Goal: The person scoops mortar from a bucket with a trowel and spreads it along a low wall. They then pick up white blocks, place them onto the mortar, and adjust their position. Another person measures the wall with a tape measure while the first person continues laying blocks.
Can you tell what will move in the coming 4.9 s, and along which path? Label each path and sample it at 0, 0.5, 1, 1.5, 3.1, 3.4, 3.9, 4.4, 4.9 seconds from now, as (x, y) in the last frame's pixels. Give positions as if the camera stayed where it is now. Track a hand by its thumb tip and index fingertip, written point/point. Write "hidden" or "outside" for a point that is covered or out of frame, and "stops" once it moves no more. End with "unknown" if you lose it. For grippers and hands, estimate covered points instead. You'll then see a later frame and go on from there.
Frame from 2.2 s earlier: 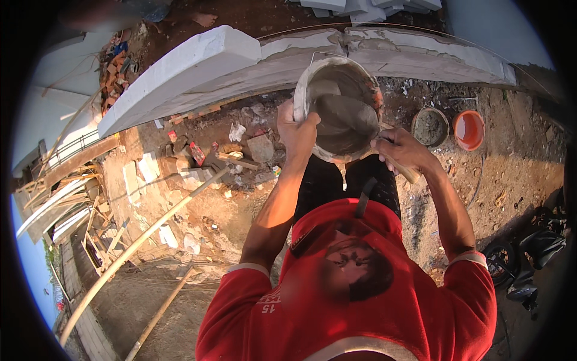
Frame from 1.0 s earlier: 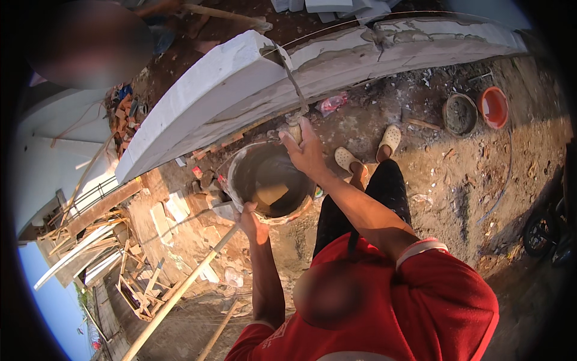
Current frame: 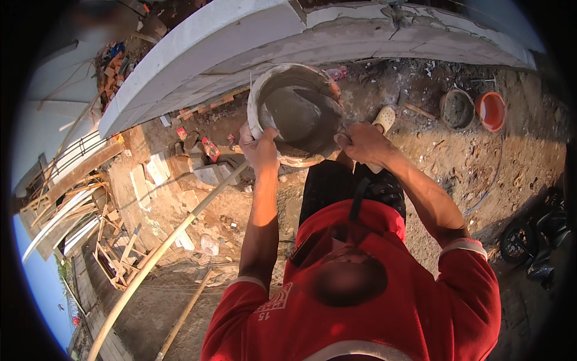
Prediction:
white mortar bucket: (296, 115) (329, 96) (308, 106) (301, 110) (336, 115) (397, 122) (448, 151) (445, 147) (445, 147)
wooden-handled trowel: (332, 137) (367, 110) (317, 32) (327, 40) (365, 146) (411, 141) (445, 164) (441, 158) (441, 158)
left hand: (272, 130)/(265, 123) (293, 113)/(288, 103) (275, 127)/(270, 121) (271, 134)/(265, 130) (303, 120)/(299, 111) (370, 124)/(360, 111) (430, 147)/(428, 136) (407, 140)/(406, 127) (387, 89)/(378, 87)
right hand: (337, 138)/(348, 137) (382, 130)/(377, 136) (310, 67)/(320, 49) (324, 75)/(333, 65) (357, 161)/(361, 153) (400, 153)/(397, 152) (434, 178)/(432, 180) (424, 183)/(424, 188) (536, 130)/(539, 132)

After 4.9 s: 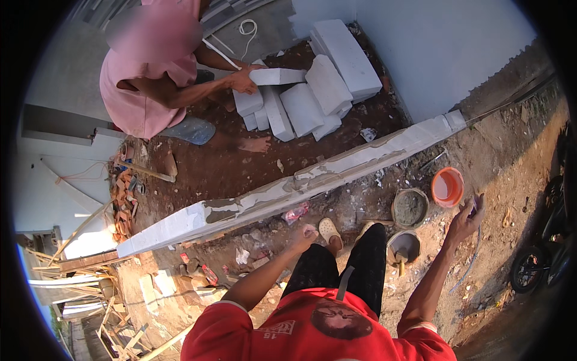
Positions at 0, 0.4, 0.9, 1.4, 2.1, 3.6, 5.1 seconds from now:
large white block: (278, 77) (278, 77) (278, 77) (267, 98) (319, 42) (322, 140) (322, 148)
left hand: (318, 234)/(313, 232) (307, 237)/(310, 247) (275, 211)/(260, 210) (240, 104)/(256, 99) (171, 119)/(191, 107) (275, 192)/(277, 185) (273, 199)/(269, 196)
right hand: (472, 201)/(480, 196) (349, 78)/(350, 39) (267, 94)/(239, 50) (223, 55)/(226, 46) (346, 16)/outside (348, 156)/(320, 121) (344, 165)/(314, 129)

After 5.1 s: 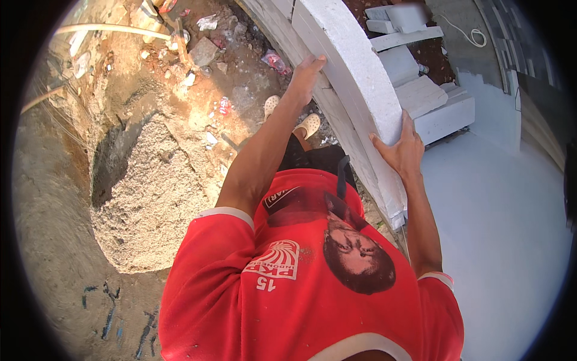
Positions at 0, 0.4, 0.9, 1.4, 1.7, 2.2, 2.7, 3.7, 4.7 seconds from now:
large white block: (356, 86) (357, 77) (353, 75) (343, 94) (363, 103) (359, 102) (361, 103) (365, 100) (361, 97)
left hand: (326, 61)/(321, 51) (320, 5)/(302, 0) (309, 6)/(300, 2) outside outside outside outside (315, 3)/(294, 1) outside
right hand: (375, 137)/(405, 109) (384, 133)/(408, 109) (379, 134)/(401, 115) (355, 192)/(355, 188) (398, 188)/(401, 178) (399, 183)/(401, 174) (398, 183)/(400, 173) (407, 228)/(405, 220) (283, 213)/(289, 214)

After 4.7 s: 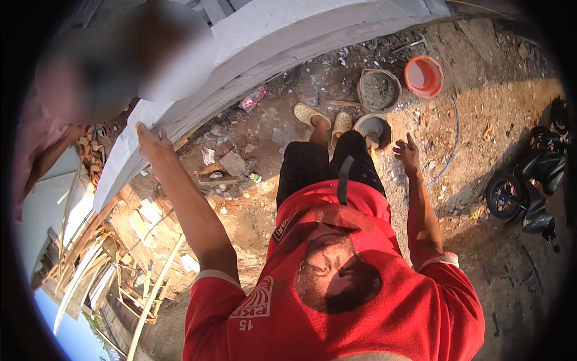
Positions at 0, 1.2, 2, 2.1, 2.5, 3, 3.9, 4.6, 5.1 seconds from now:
large white block: (261, 36) (228, 47) (234, 36) (233, 37) (235, 50) (232, 56) (247, 49) stops
left hand: (140, 122)/(147, 131) (153, 82)/(156, 102) (162, 86)/(166, 107) (163, 88)/(167, 109) (173, 94)/(181, 114) (175, 111)/(181, 130) (179, 104)/(183, 118) (164, 110)/(167, 126) (167, 114)/(170, 129)
right hand: (400, 141)/(408, 132) (422, 60)/(418, 49) (405, 87)/(404, 78) (397, 77)/(398, 70) (402, 63)/(404, 59) (409, 65)/(415, 61) (400, 34)/(414, 22) (410, 17)/(403, 13) (408, 12)/(400, 8)

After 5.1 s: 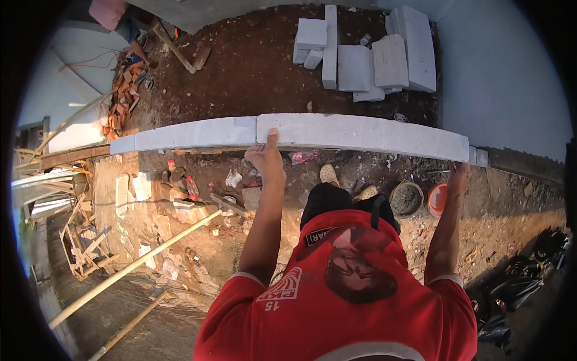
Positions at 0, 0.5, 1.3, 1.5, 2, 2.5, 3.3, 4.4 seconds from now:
large white block: (365, 133) (365, 131) (362, 130) (361, 133) (363, 132) (361, 134) (375, 136) (389, 141)
left hand: (274, 133)/(260, 145) (257, 124)/(245, 136) (261, 126)/(246, 137) (251, 141)/(225, 141) (254, 143)/(260, 110) (253, 144)/(256, 111) (248, 141)/(253, 107) (280, 151)/(290, 119)
right hand: (464, 158)/(459, 151) (459, 136)/(450, 127) (459, 140)/(455, 131) (460, 141)/(456, 133) (464, 143)/(459, 134) (462, 143)/(457, 134) (457, 136)/(448, 127) (411, 202)/(415, 198)

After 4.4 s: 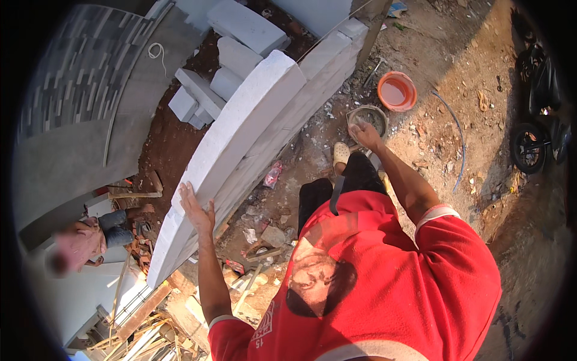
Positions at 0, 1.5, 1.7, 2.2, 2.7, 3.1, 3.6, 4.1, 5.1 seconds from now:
yellow tape measure: hidden (127, 247) (127, 247) (127, 247) (127, 247) (127, 247) (127, 247) (127, 247) (233, 68)
left hand: (209, 201)/(188, 183) (283, 192)/(296, 181) (268, 200)/(274, 192) (255, 203)/(254, 197) (181, 201)/(202, 198) (193, 189)/(202, 189) (191, 188)/(200, 191) (189, 191)/(197, 195) (190, 195)/(195, 199)
right hand: (351, 126)/(358, 118) (337, 184)/(337, 163) (400, 166)/(403, 166) (414, 195)/(412, 197) (401, 163)/(400, 164) (387, 152)/(388, 150) (376, 115)/(374, 110) outside outside

